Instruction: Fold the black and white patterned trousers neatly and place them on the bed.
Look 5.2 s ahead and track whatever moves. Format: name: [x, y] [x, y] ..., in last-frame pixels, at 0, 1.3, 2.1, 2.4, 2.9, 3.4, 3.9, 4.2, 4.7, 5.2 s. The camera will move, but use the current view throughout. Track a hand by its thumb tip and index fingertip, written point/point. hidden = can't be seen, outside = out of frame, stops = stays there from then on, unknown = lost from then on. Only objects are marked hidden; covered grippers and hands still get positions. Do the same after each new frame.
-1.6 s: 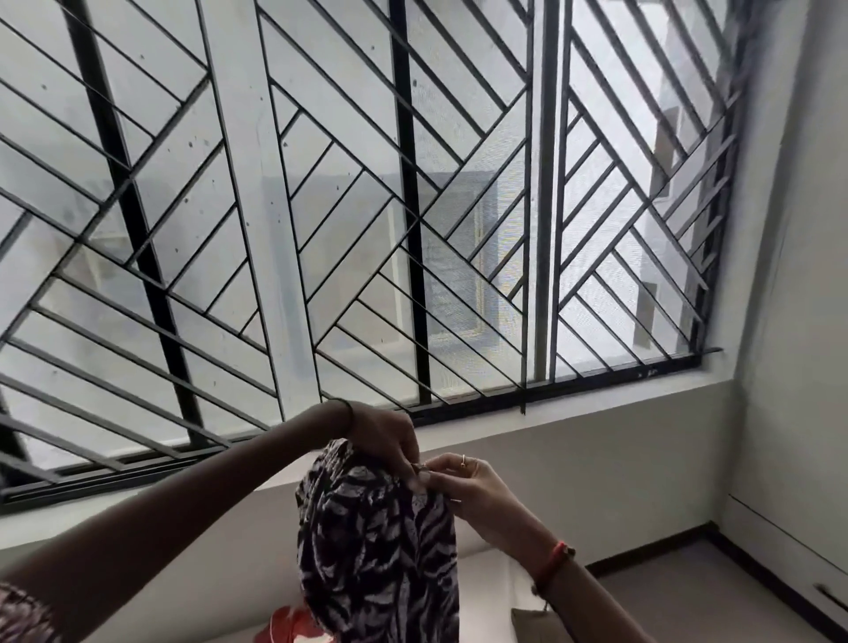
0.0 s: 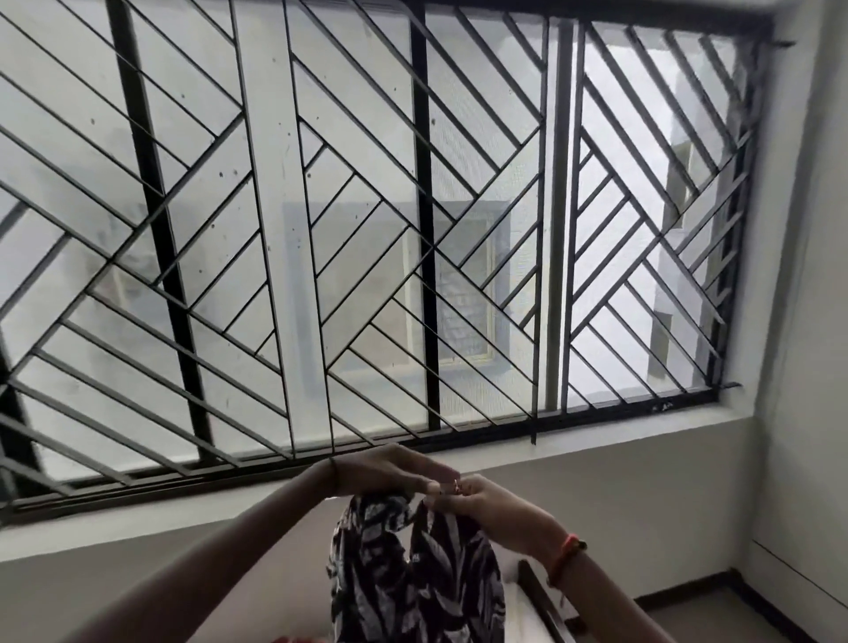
black and white leaf-patterned trousers: [416, 573] [407, 547] outside outside outside outside outside outside outside outside
left hand: [432, 491]/[451, 478] [385, 429]/[378, 432] [462, 598]/[447, 608] [475, 618]/[472, 616] [462, 585]/[464, 597] [444, 590]/[443, 599] [435, 598]/[445, 610] [432, 610]/[447, 620] outside/[412, 575] outside
right hand: [427, 500]/[427, 515] outside [473, 629]/[479, 634] [479, 635]/[487, 616] [470, 633]/[456, 609] [517, 577]/[517, 559] [440, 632]/[440, 615] outside/[452, 612] outside/[435, 633] outside

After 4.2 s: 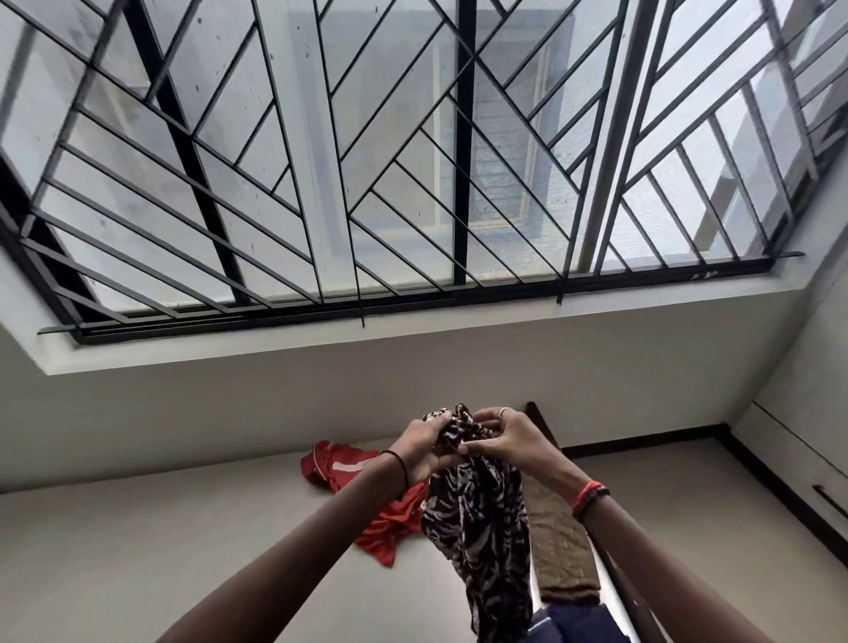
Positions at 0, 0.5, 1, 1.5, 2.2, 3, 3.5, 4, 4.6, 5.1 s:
black and white leaf-patterned trousers: [484, 517] [478, 524] [418, 562] [352, 563] [295, 581] outside outside outside outside outside
left hand: [451, 417]/[464, 425] [461, 481]/[435, 390] [403, 475]/[407, 467] [322, 509]/[332, 504] outside outside [344, 627]/[323, 616] [381, 620]/[382, 605] [278, 598]/[275, 592] [266, 637]/[269, 622]
right hand: [458, 454]/[469, 420] [466, 464]/[452, 433] [448, 518]/[429, 476] [377, 508]/[358, 503] [334, 634]/[321, 630] outside [363, 578]/[350, 563] [377, 547]/[366, 550] [363, 577]/[361, 560] [372, 582]/[364, 571]

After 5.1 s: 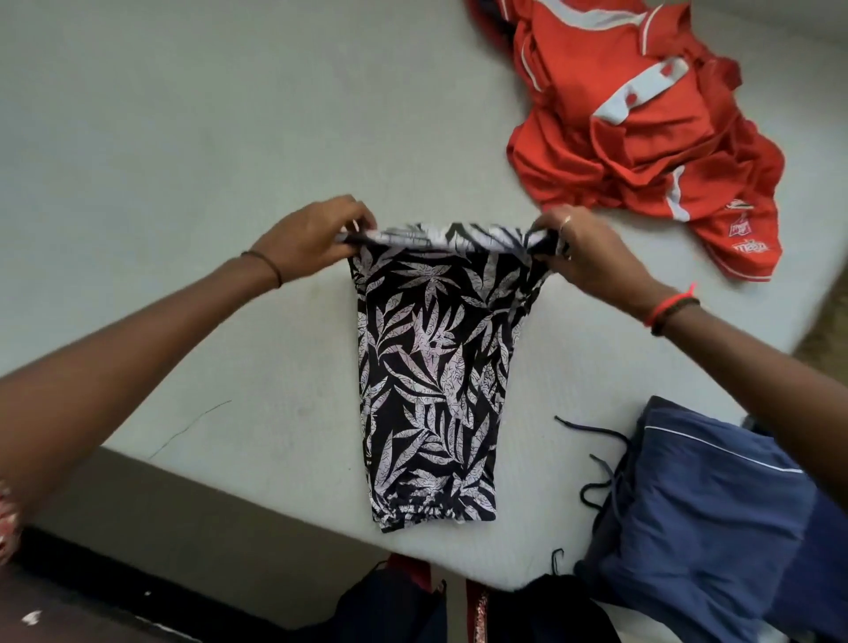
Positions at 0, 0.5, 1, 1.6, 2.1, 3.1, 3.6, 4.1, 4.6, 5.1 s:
black and white leaf-patterned trousers: [437, 365] [434, 397] [437, 399] [452, 323] [444, 382] [447, 410] [490, 388] [494, 389] [668, 409] outside
left hand: [357, 243]/[366, 225] [367, 367]/[371, 353] [401, 333]/[401, 298] [398, 247]/[392, 234] [355, 430]/[381, 400] [410, 364]/[408, 349] [452, 298]/[420, 277] [473, 375]/[466, 376] [661, 385]/[629, 369] outside
right hand: [544, 254]/[538, 230] [549, 367]/[517, 343] [488, 344]/[486, 304] [539, 279]/[537, 254] [535, 437]/[514, 405] [468, 406]/[501, 390] [534, 391]/[550, 385] [504, 400]/[502, 374] [708, 448]/[676, 402] outside

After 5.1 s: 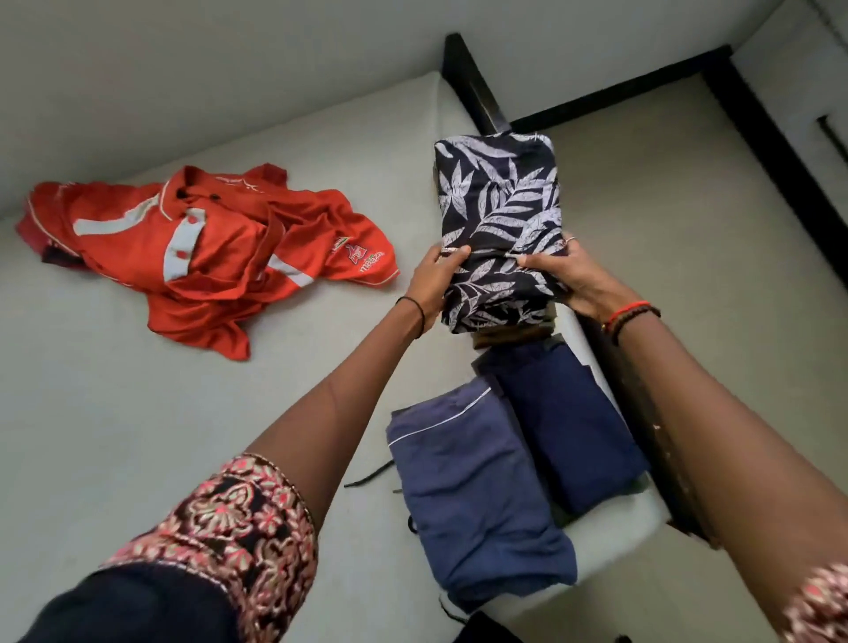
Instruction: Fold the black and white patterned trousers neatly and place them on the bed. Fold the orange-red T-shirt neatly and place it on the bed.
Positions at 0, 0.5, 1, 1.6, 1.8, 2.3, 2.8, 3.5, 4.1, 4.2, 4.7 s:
black and white leaf-patterned trousers: [500, 231] [506, 249] [502, 237] [502, 237] [502, 237] [502, 237] [502, 237] hidden hidden hidden hidden
orange-red T-shirt with white trim: [212, 252] [212, 252] [212, 252] [222, 253] [211, 274] [122, 325] hidden hidden hidden hidden hidden
left hand: [469, 255]/[467, 249] [475, 303]/[466, 308] [291, 318]/[299, 313] [244, 314]/[253, 300] [277, 347]/[285, 354] [208, 360]/[205, 342] unknown
right hand: [514, 269]/[529, 239] [539, 286]/[555, 268] [440, 262]/[436, 258] [286, 290]/[268, 287] [261, 307]/[265, 312] [40, 182]/[1, 132] unknown

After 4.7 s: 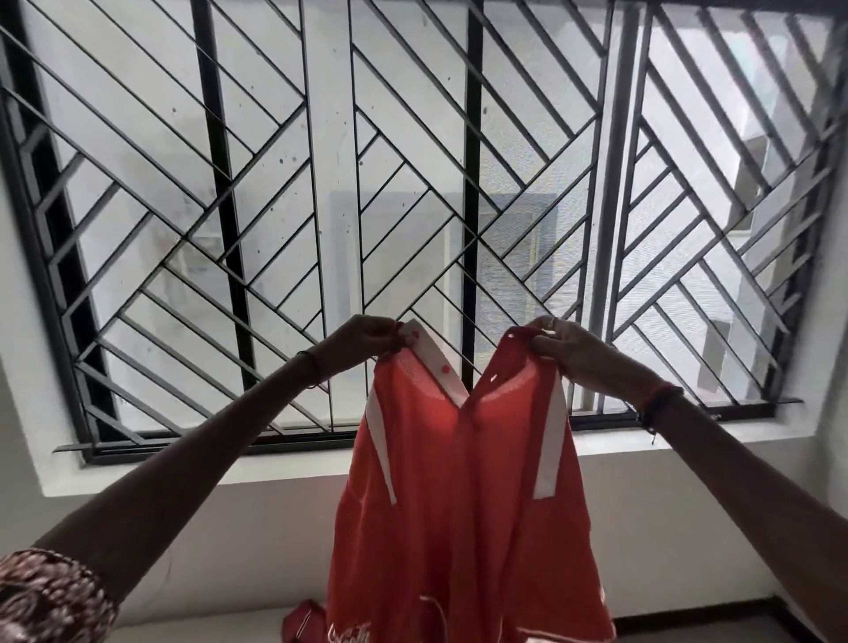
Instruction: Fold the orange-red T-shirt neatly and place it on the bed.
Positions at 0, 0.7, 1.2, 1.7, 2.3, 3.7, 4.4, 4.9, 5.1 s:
orange-red T-shirt with white trim: [466, 504] [457, 512] [458, 507] [457, 510] [452, 503] [448, 500] [436, 502] [454, 505] [459, 509]
left hand: [406, 344]/[391, 353] [418, 343]/[418, 354] [457, 334]/[456, 352] [463, 346]/[464, 358] [465, 342]/[448, 356] [461, 354]/[460, 361] [444, 350]/[447, 357] [449, 355]/[454, 358] [451, 363]/[455, 366]
right hand: [525, 345]/[526, 340] [485, 358]/[481, 349] [469, 347]/[468, 342] [475, 352]/[460, 336] [465, 354]/[459, 349] [466, 348]/[464, 347] [465, 379]/[466, 383] [466, 392]/[469, 398] [457, 408]/[460, 411]

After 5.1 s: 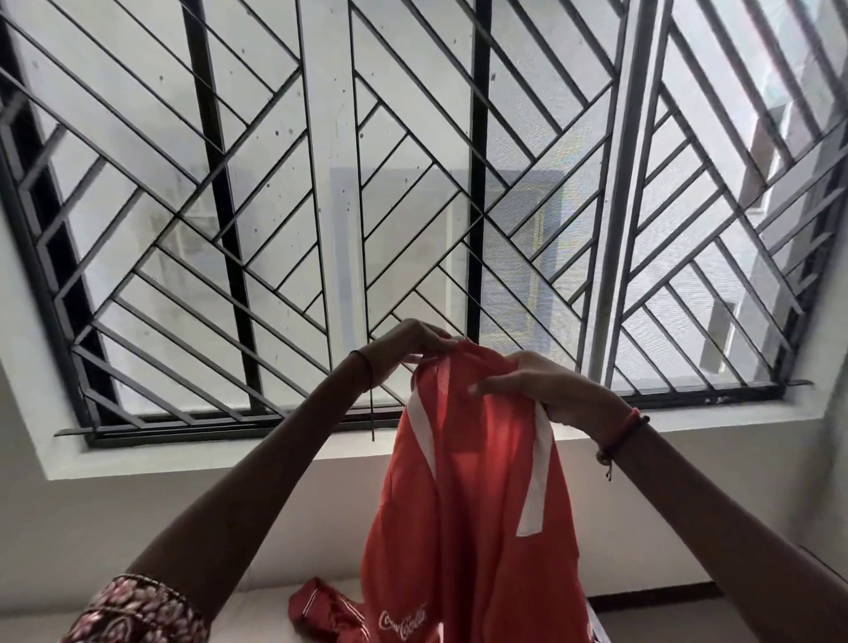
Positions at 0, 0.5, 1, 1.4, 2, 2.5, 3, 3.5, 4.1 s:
orange-red T-shirt with white trim: [472, 501] [478, 510] [476, 510] [465, 530] [435, 549] [460, 544] [468, 553] [448, 555] [460, 556]
left hand: [462, 347]/[466, 351] [447, 406]/[459, 399] [462, 397]/[472, 393] [462, 393]/[468, 400] [459, 406]/[463, 411] [462, 416]/[465, 423] [469, 430]/[468, 433] [466, 428]/[467, 430] [468, 407]/[464, 409]
right hand: [470, 396]/[473, 398] [482, 387]/[475, 382] [478, 385]/[477, 387] [467, 382]/[493, 368] [455, 410]/[462, 405] [481, 405]/[483, 413] [475, 417]/[470, 425] [472, 426]/[464, 419] [472, 416]/[470, 408]

